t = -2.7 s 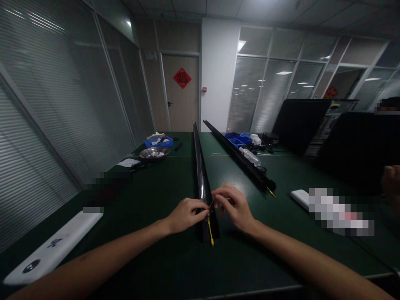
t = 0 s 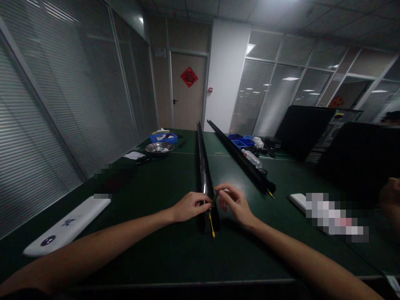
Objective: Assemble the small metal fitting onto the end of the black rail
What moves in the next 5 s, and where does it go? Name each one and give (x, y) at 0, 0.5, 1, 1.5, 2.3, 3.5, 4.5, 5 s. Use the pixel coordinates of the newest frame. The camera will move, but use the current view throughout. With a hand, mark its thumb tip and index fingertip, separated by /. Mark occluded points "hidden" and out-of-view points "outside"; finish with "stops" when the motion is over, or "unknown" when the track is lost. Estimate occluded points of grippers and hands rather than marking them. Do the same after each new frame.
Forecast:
right hand: (219, 193)/(215, 191) (221, 192)/(216, 192) (219, 194)/(214, 193) (220, 193)/(215, 193) (221, 193)/(215, 193) (221, 196)/(214, 196) (214, 200)/(211, 204) (216, 201)/(212, 204)

